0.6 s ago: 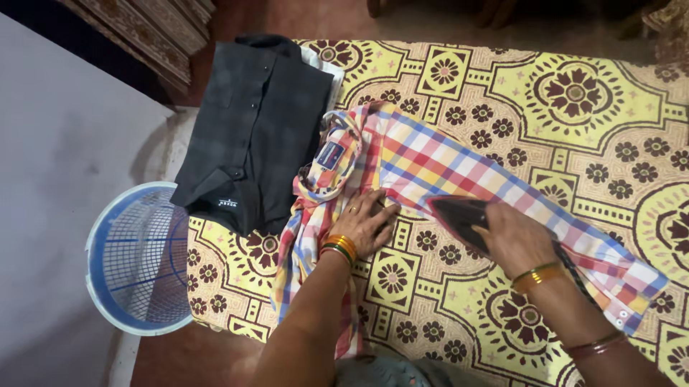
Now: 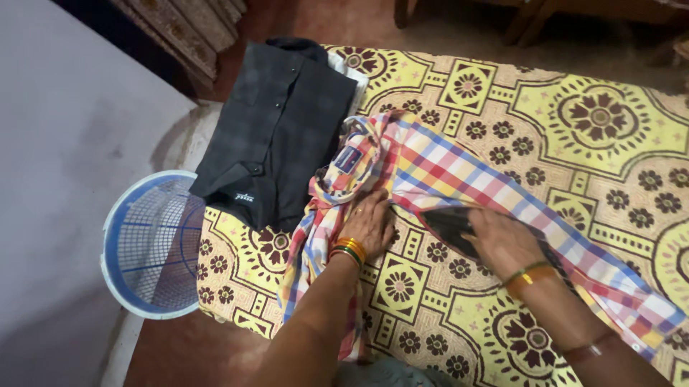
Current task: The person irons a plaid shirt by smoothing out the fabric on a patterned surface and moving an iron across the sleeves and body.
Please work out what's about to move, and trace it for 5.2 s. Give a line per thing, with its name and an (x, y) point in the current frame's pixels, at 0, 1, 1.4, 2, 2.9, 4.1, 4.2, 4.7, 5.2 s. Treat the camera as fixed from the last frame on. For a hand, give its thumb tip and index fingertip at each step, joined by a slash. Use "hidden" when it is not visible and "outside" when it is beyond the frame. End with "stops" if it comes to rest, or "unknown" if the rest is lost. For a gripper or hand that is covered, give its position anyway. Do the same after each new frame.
black and red clothes iron: (476, 234) (467, 185) (452, 166) (461, 174) (443, 152) (471, 197) (501, 189) (479, 194) (445, 163)
right hand: (464, 232)/(474, 220) (458, 183)/(471, 173) (448, 158)/(458, 150) (457, 162)/(468, 156) (439, 139)/(449, 130) (478, 185)/(480, 185) (506, 175)/(508, 176) (483, 184)/(489, 177) (444, 151)/(453, 145)

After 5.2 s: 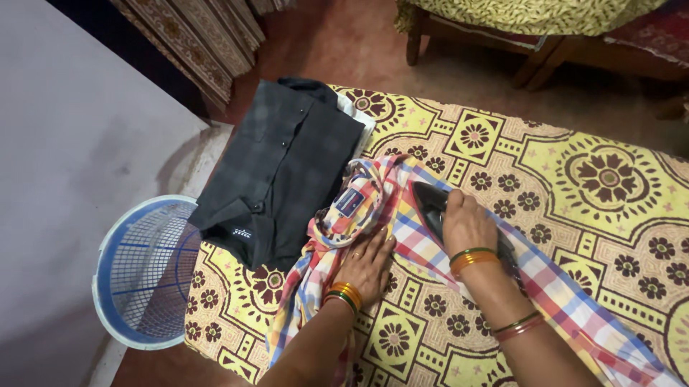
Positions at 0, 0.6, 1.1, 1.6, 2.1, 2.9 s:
black and red clothes iron: (450, 218) (442, 227) (494, 293) (597, 348) outside (640, 373)
left hand: (386, 268)/(389, 236) (386, 268)/(381, 238) (390, 265)/(387, 242) (451, 266)/(444, 225) (443, 261)/(443, 223) (519, 292)/(517, 249)
right hand: (450, 206)/(459, 201) (449, 219)/(450, 206) (509, 292)/(508, 277) (612, 344)/(609, 330) outside (655, 382)/(660, 367)

